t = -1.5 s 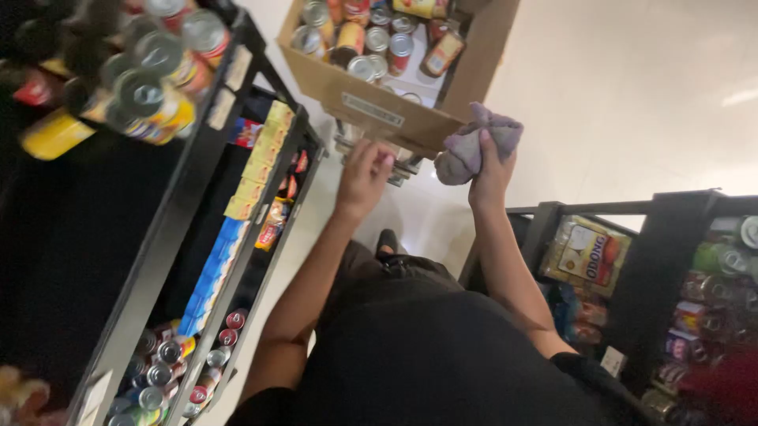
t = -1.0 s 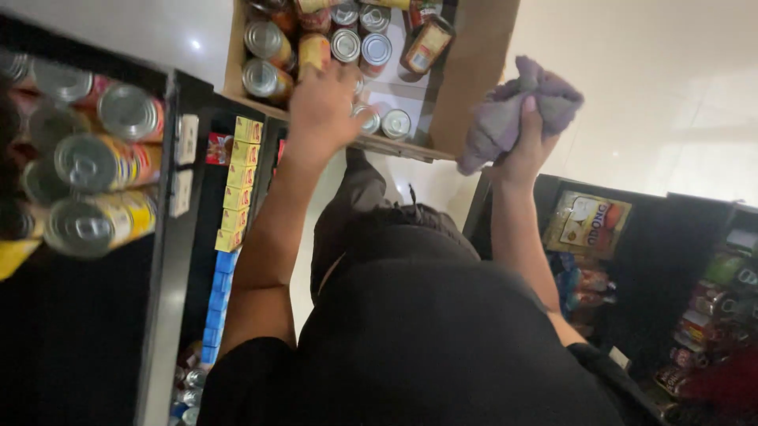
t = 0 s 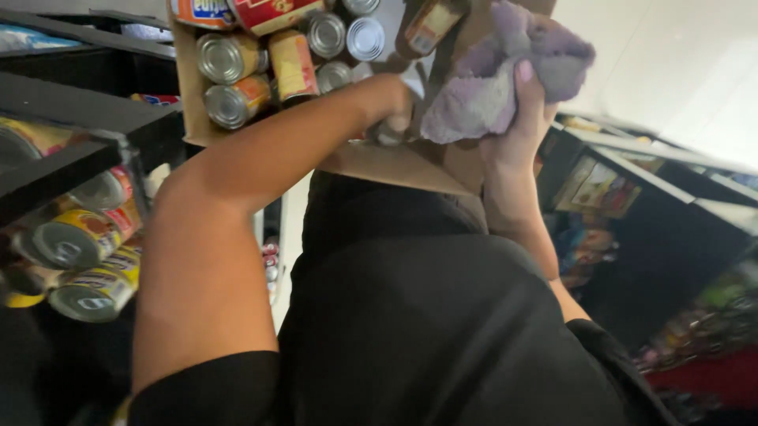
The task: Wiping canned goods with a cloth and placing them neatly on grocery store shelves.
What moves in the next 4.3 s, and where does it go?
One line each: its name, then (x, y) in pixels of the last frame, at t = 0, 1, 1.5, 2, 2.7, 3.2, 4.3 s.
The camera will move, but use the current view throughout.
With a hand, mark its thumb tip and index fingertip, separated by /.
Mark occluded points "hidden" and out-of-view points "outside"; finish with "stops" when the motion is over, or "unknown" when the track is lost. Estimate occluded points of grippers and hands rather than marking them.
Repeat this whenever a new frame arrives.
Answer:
purple-grey cloth: (507, 77) (522, 62) (362, 144) (358, 136) (375, 127) (258, 410) outside
yellow pull-tab can with blue lettering: (391, 131) (387, 109) (292, 206) (305, 237) (282, 323) hidden outside
left hand: (433, 146)/(423, 110) (400, 126)/(388, 76) (339, 120)/(318, 85) (297, 95)/(277, 115) (360, 187)/(297, 141) (317, 333)/(275, 324) outside
right hand: (527, 73)/(539, 30) (544, 52)/(549, 1) (353, 183)/(311, 85) (350, 160)/(318, 93) (350, 136)/(361, 138) (252, 420)/(232, 417) outside

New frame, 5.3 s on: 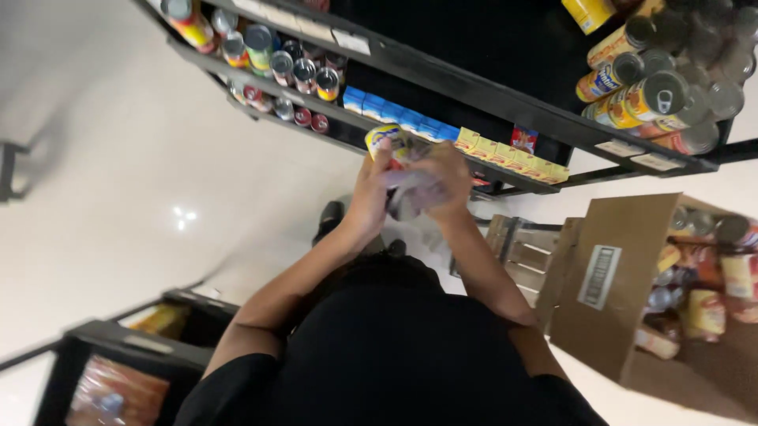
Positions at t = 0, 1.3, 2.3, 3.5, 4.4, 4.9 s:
purple-grey cloth: (417, 183) (383, 65) (391, 47) (658, 425) outside (623, 315)
yellow pull-tab can with blue lettering: (386, 144) outside outside stops
orange and cream labeled can: (655, 343) (655, 343) (655, 343) (655, 343) (594, 367) (557, 342)
left hand: (386, 144)/(401, 138) (356, 13)/outside (352, 50)/(351, 18) (633, 313)/(647, 308) (603, 372)/(595, 352) (577, 277)/(563, 295)
right hand: (429, 196)/(419, 172) (384, 40)/(422, 30) (379, 41)/(406, 21) outside outside (608, 308)/(641, 306)

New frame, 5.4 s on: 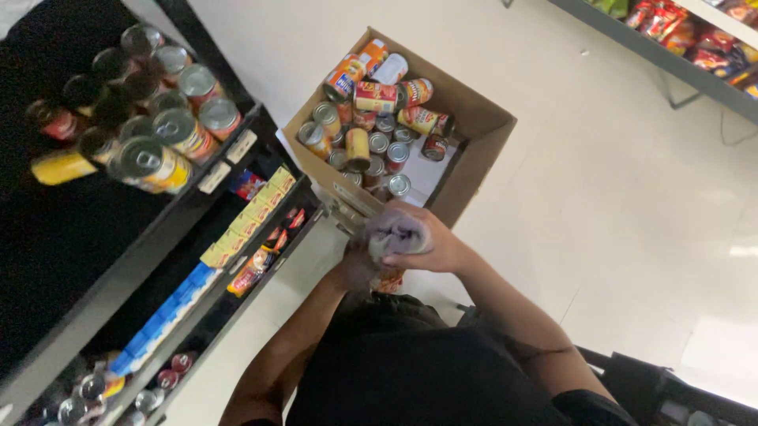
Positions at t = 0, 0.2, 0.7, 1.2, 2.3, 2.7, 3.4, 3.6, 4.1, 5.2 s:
purple-grey cloth: (394, 237) (385, 249) (315, 256) (217, 381) outside outside (30, 327) (60, 353) outside outside
orange and cream labeled can: (388, 279) (387, 287) (328, 292) (273, 365) outside outside outside outside outside outside
left hand: (384, 237)/(401, 235) (373, 246)/(394, 241) (293, 268)/(340, 257) (229, 341)/(262, 308) outside outside outside outside/(1, 339) (55, 369)/(57, 353) outside
right hand: (385, 265)/(376, 231) (368, 264)/(374, 239) (341, 265)/(313, 222) (227, 402)/(197, 361) outside outside (17, 340)/(5, 305) (60, 386)/(20, 344) (17, 416)/outside outside

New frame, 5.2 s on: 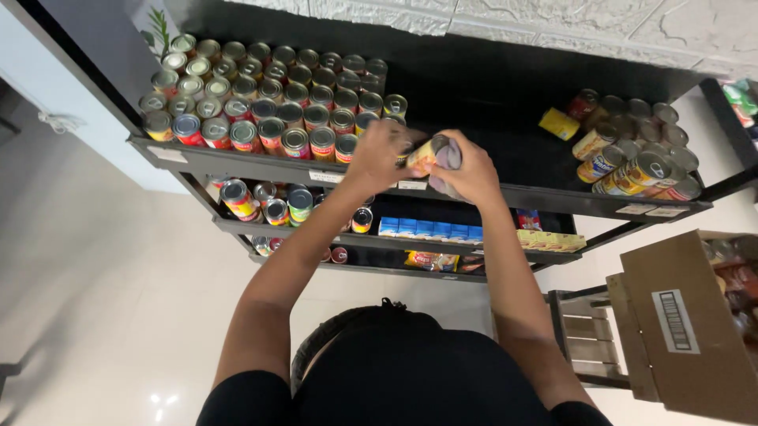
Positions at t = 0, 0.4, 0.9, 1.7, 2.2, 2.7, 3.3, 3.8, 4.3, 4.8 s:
purple-grey cloth: (447, 163) (443, 156) (437, 157) (418, 145) (410, 122) (514, 218) (750, 411) outside outside outside
yellow pull-tab can with blue lettering: (408, 153) (408, 153) (400, 146) (404, 120) hidden hidden hidden hidden hidden hidden
orange and cream labeled can: (425, 157) (431, 152) (423, 153) (406, 144) stops
yellow and red labeled can: (753, 305) (753, 305) (753, 305) (753, 305) (753, 305) (753, 305) (753, 305) (738, 318) (757, 375) outside
left hand: (414, 171)/(409, 128) (389, 159)/(394, 135) (401, 154)/(402, 129) (393, 125)/(402, 117) (396, 125)/(396, 104) (505, 224)/(514, 207) (704, 366)/(716, 357) (702, 329)/(713, 330) (719, 395)/(712, 385) outside
right hand: (425, 169)/(441, 136) (432, 165)/(445, 131) (424, 165)/(429, 138) (401, 154)/(415, 135) (403, 131)/(414, 126) (520, 231)/(526, 219) (735, 403)/(750, 407) outside outside outside

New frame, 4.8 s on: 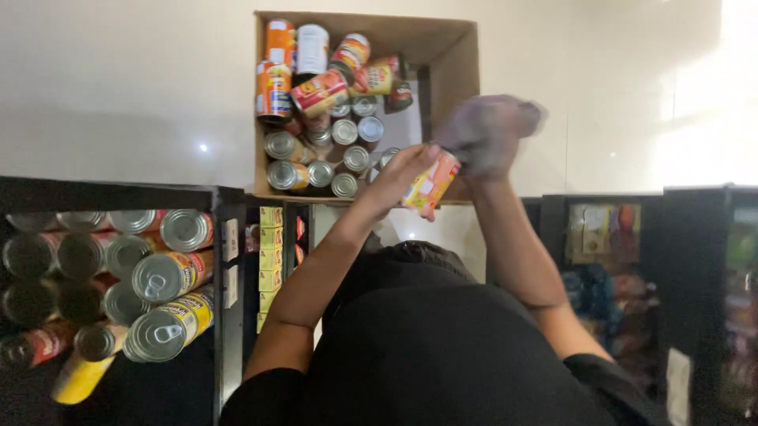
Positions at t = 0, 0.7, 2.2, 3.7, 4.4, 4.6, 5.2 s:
purple-grey cloth: (486, 133) (431, 202) outside outside outside outside (360, 142)
yellow and red labeled can: (431, 181) (425, 177) outside outside outside outside hidden
left hand: (423, 146)/(439, 160) (397, 155)/(434, 164) outside outside outside outside (295, 229)/(284, 212)
right hand: (418, 139)/(443, 98) (418, 216)/(416, 209) outside outside outside outside (350, 143)/(365, 115)

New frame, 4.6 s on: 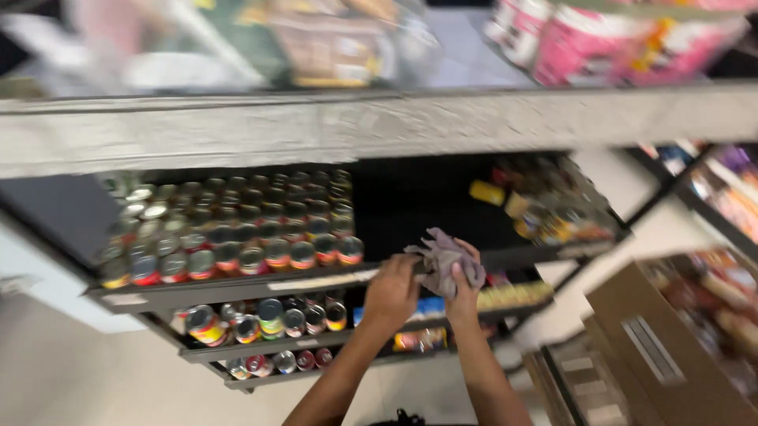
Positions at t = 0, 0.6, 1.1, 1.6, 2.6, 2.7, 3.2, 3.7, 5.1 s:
purple-grey cloth: (447, 262) outside outside outside outside outside outside outside outside
red labeled can with silver lid: (714, 376) (714, 376) (714, 376) (714, 376) outside outside (745, 385) stops
left hand: (417, 281)/(414, 259) (628, 403)/(637, 390) (724, 408)/(737, 406) (623, 390)/(698, 417) (632, 405)/(676, 425) (626, 404)/(668, 422) (634, 420)/outside (659, 402)/(708, 402) (581, 396)/(573, 361)
right hand: (445, 266)/(452, 242) (726, 422)/outside outside outside outside outside outside outside outside

